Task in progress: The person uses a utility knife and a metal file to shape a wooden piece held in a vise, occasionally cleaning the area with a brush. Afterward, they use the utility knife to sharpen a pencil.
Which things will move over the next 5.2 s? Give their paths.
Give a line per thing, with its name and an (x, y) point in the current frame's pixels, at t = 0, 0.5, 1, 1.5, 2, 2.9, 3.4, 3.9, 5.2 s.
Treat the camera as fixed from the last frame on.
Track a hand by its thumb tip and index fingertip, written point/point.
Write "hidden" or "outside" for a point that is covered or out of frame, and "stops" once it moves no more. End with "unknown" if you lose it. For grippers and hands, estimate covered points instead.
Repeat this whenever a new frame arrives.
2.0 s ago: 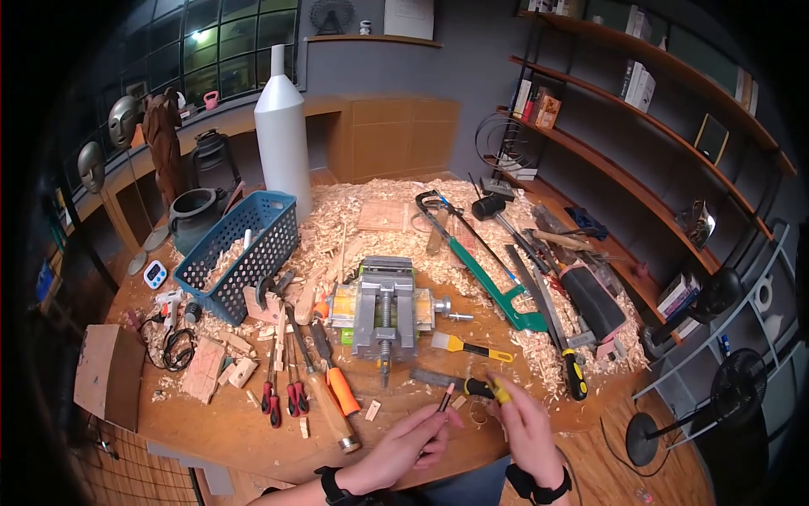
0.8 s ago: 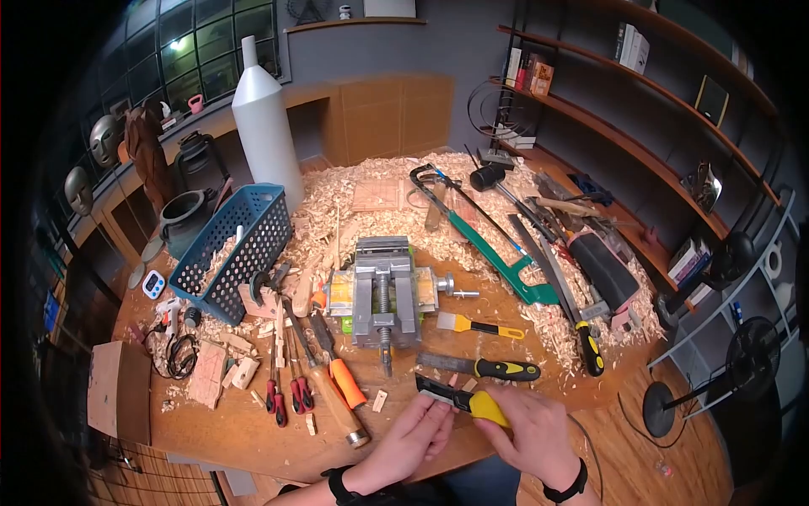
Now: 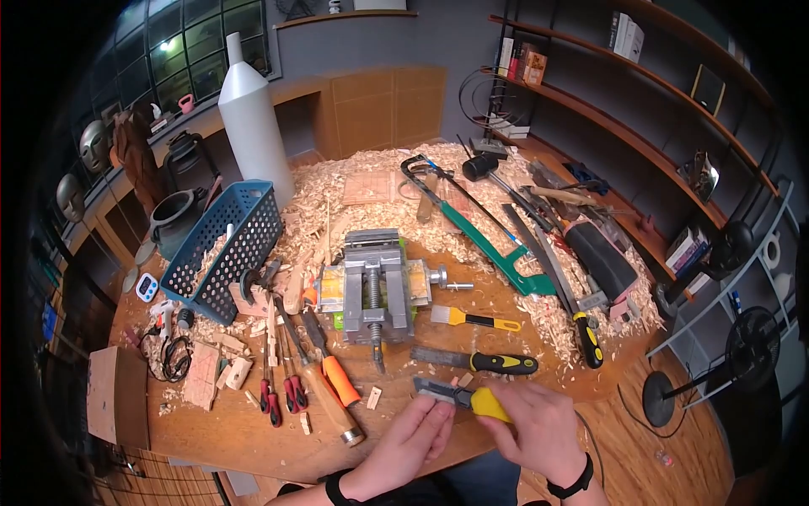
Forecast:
right hand: (483, 413)/(494, 381) (478, 427)/(488, 391) (485, 427)/(495, 390) (493, 414)/(505, 380) (484, 419)/(495, 384) (480, 418)/(491, 383) (494, 402)/(502, 372) (484, 422)/(493, 386) (483, 424)/(492, 389)

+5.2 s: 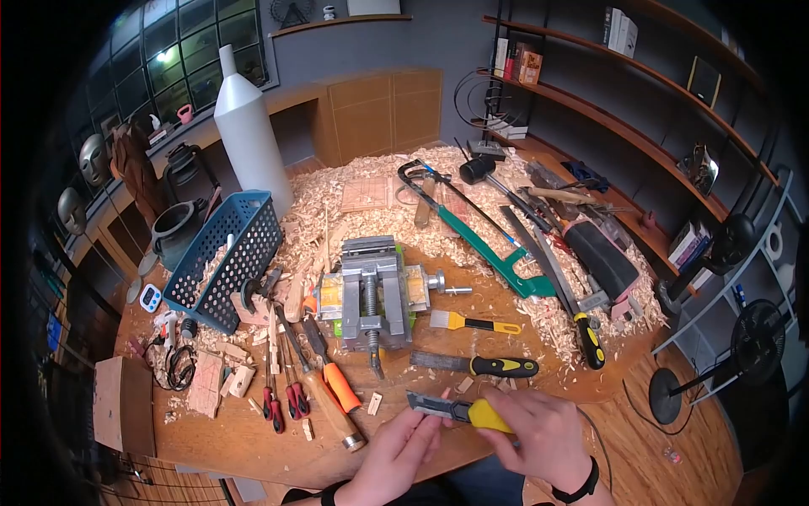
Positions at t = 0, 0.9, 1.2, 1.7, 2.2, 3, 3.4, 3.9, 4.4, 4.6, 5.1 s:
yellow and black utility knife: (468, 412) (466, 413) (485, 392) (511, 359) (466, 414) (485, 392) (462, 406) (483, 370) (463, 402) (463, 391) (470, 386)
black pencil: (437, 409) (436, 409) (436, 411) (429, 417) (435, 411) (433, 405) (432, 403) (428, 391) (432, 399) (429, 398) (423, 398)
left hand: (430, 416)/(447, 418) (428, 415)/(444, 419) (430, 420)/(445, 426) (428, 421)/(438, 428) (425, 415)/(440, 413) (429, 413)/(442, 414) (429, 410)/(438, 401) (428, 400)/(439, 390) (426, 404)/(440, 408) (425, 401)/(441, 406) (418, 403)/(435, 405)

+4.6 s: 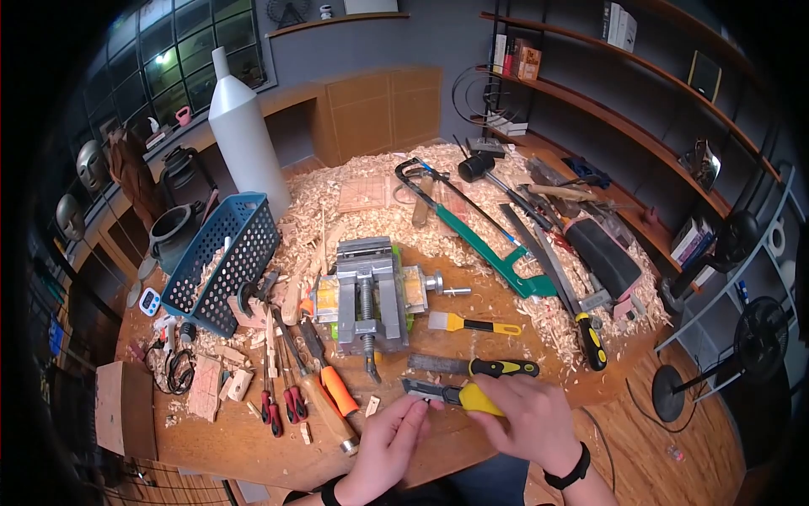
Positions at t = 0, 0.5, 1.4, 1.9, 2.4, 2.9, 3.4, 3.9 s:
yellow and black utility knife: (460, 396) (467, 391) (485, 367) (453, 413) (489, 361) (454, 412) (519, 336) (452, 415)
black pencil: (426, 402) (420, 402) (419, 406) (423, 410) (420, 411) (422, 409) (415, 428) (420, 410)
left hand: (421, 406)/(438, 410) (415, 408)/(432, 409) (414, 415)/(428, 412) (416, 419)/(427, 406) (415, 420)/(428, 416) (416, 419)/(425, 413) (410, 432)/(421, 428) (412, 419)/(424, 407)
right hand: (474, 415)/(479, 381) (477, 407)/(486, 375) (495, 388)/(504, 360) (468, 428)/(473, 392) (497, 379)/(507, 353) (470, 428)/(474, 392) (514, 362)/(526, 340) (465, 431)/(470, 396)

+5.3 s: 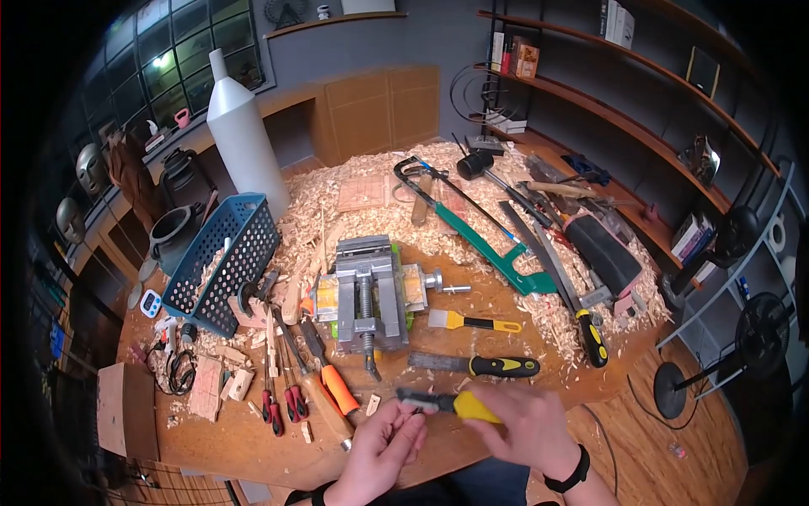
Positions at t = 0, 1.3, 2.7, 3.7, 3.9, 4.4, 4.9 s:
yellow and black utility knife: (455, 404) (465, 405) (461, 409) (451, 420) (449, 423) (460, 409) (448, 424)
left hand: (418, 423)/(426, 416) (412, 415)/(424, 406) (411, 429)/(418, 408) (409, 422)/(417, 409) (407, 422)/(416, 409) (402, 416)/(420, 411) (401, 423)/(419, 432)
right hand: (480, 409)/(486, 378) (481, 417)/(487, 382) (472, 430)/(479, 391) (470, 437)/(473, 398) (467, 441)/(467, 402) (476, 424)/(483, 387) (465, 442)/(466, 403)

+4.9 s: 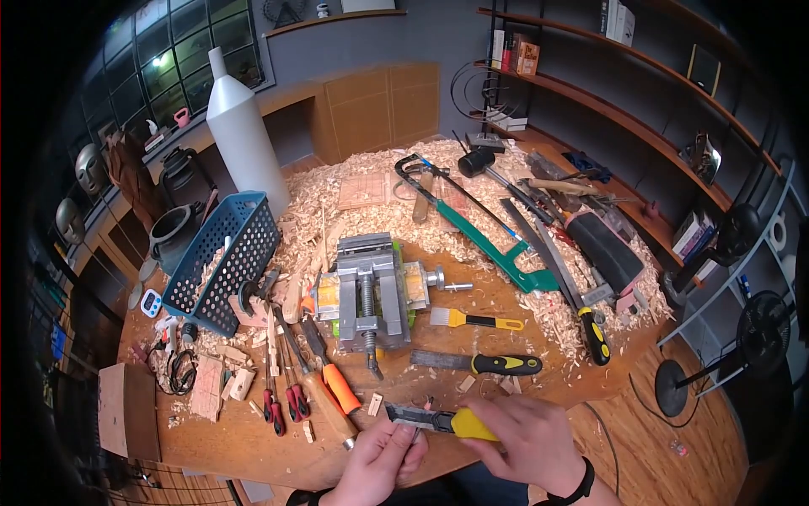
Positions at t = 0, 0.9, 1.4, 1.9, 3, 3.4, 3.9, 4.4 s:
yellow and black utility knife: (451, 423) (492, 367) (449, 428) (454, 424) (452, 430) (494, 373) (448, 430) (459, 428)
black pencil: (422, 416) (427, 432) (423, 426) (422, 426) (422, 429) (418, 424) (427, 423) (430, 426)
left hand: (404, 422)/(422, 431) (414, 428)/(423, 453) (406, 424)/(414, 454) (407, 421)/(424, 446) (412, 429)/(430, 451) (416, 434)/(435, 452) (418, 427)/(425, 445) (422, 431)/(426, 454)
right hand: (469, 441)/(469, 402) (487, 406)/(497, 369) (468, 441)/(470, 402) (470, 441)/(472, 400) (468, 445)/(468, 406) (500, 393)/(509, 361) (460, 448)/(465, 410) (470, 448)/(474, 406)

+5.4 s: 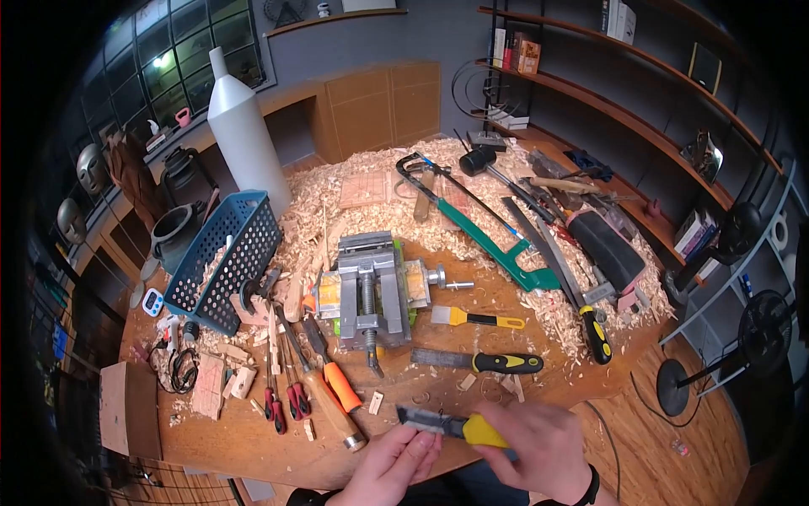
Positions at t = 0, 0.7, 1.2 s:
left hand: (423, 434)/(431, 454) (420, 433)/(433, 434) (419, 436)/(431, 442)

